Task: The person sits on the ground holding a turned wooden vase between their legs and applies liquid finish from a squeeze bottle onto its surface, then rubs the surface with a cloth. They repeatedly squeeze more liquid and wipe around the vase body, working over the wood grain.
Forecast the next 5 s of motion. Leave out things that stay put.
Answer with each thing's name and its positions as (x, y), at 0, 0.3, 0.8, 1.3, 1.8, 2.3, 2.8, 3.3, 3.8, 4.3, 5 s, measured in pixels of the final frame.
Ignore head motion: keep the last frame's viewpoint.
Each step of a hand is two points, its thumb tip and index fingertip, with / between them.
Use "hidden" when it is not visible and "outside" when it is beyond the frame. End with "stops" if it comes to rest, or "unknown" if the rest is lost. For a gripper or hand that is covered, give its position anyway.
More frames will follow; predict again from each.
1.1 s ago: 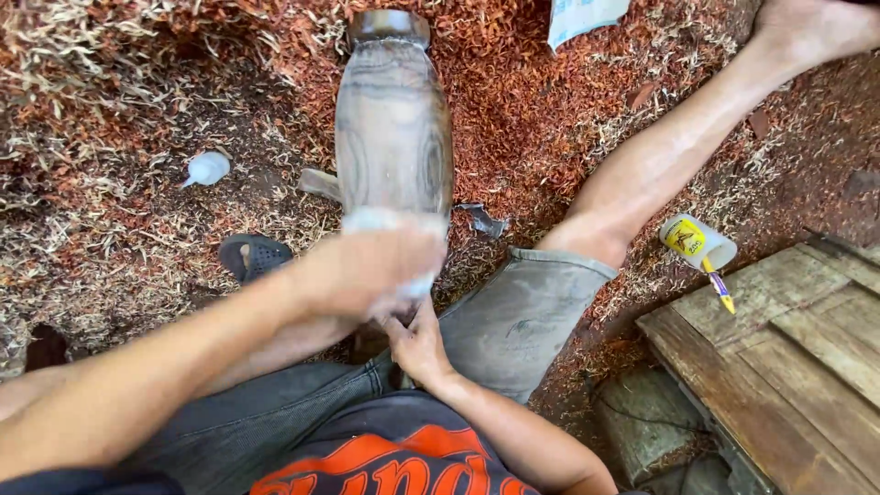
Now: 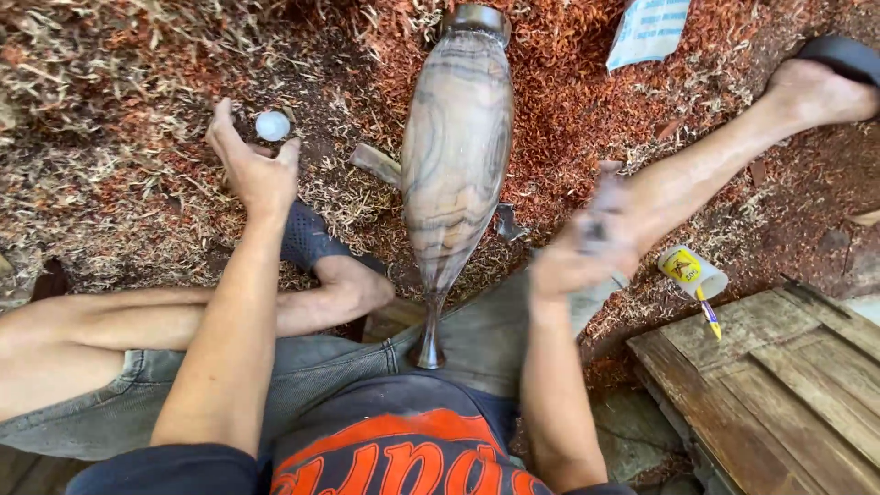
translucent squeeze bottle with long nozzle: (272, 127) (267, 137) (411, 196) (429, 185) (448, 170) (445, 142) (359, 186) (312, 196) (371, 189) (413, 165) (433, 183)
small grey-white wiping cloth: (601, 217) (553, 217) (565, 168) (554, 188) (510, 163) (524, 173) (488, 115) (456, 137) (542, 187) (559, 135) (550, 124)
left hand: (291, 143)/(225, 106) (282, 146)/(255, 127) (388, 224)/(374, 189) (411, 220)/(394, 174) (423, 201)/(409, 157) (423, 170)/(412, 128) (346, 219)/(321, 182) (334, 218)/(306, 173) (392, 209)/(380, 164) (421, 186)/(411, 142) (414, 211)/(410, 167)
right hand: (573, 227)/(581, 213) (547, 231)/(556, 210) (580, 182)/(599, 141) (564, 179)/(581, 142) (512, 189)/(523, 149) (539, 158)/(523, 148) (488, 161)/(484, 128) (453, 182)/(446, 151) (577, 202)/(560, 178) (591, 145)/(565, 122) (573, 133)/(559, 99)

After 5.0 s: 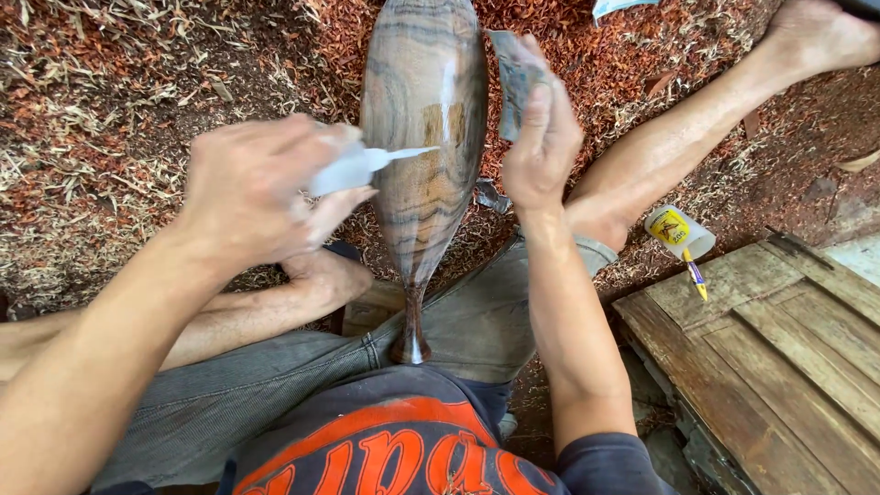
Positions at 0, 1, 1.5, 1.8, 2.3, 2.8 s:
turned wooden vase: (424, 146) (401, 162) (398, 155) (398, 155) (399, 163) (406, 169)
translucent squeeze bottle with long nozzle: (341, 169) (242, 183) (299, 176) (288, 157) (295, 178) (53, 136)
small grey-white wiping cloth: (514, 83) (442, 87) (482, 83) (474, 84) (406, 34) (390, 115)
left hand: (361, 194)/(350, 142) (278, 208)/(255, 162) (326, 196)/(312, 146) (319, 178)/(304, 131) (322, 200)/(308, 155) (98, 165)/(69, 129)
right hand: (540, 92)/(524, 51) (452, 144)/(441, 107) (501, 103)/(480, 75) (495, 96)/(477, 68) (439, 57)/(423, 27) (381, 175)/(367, 147)

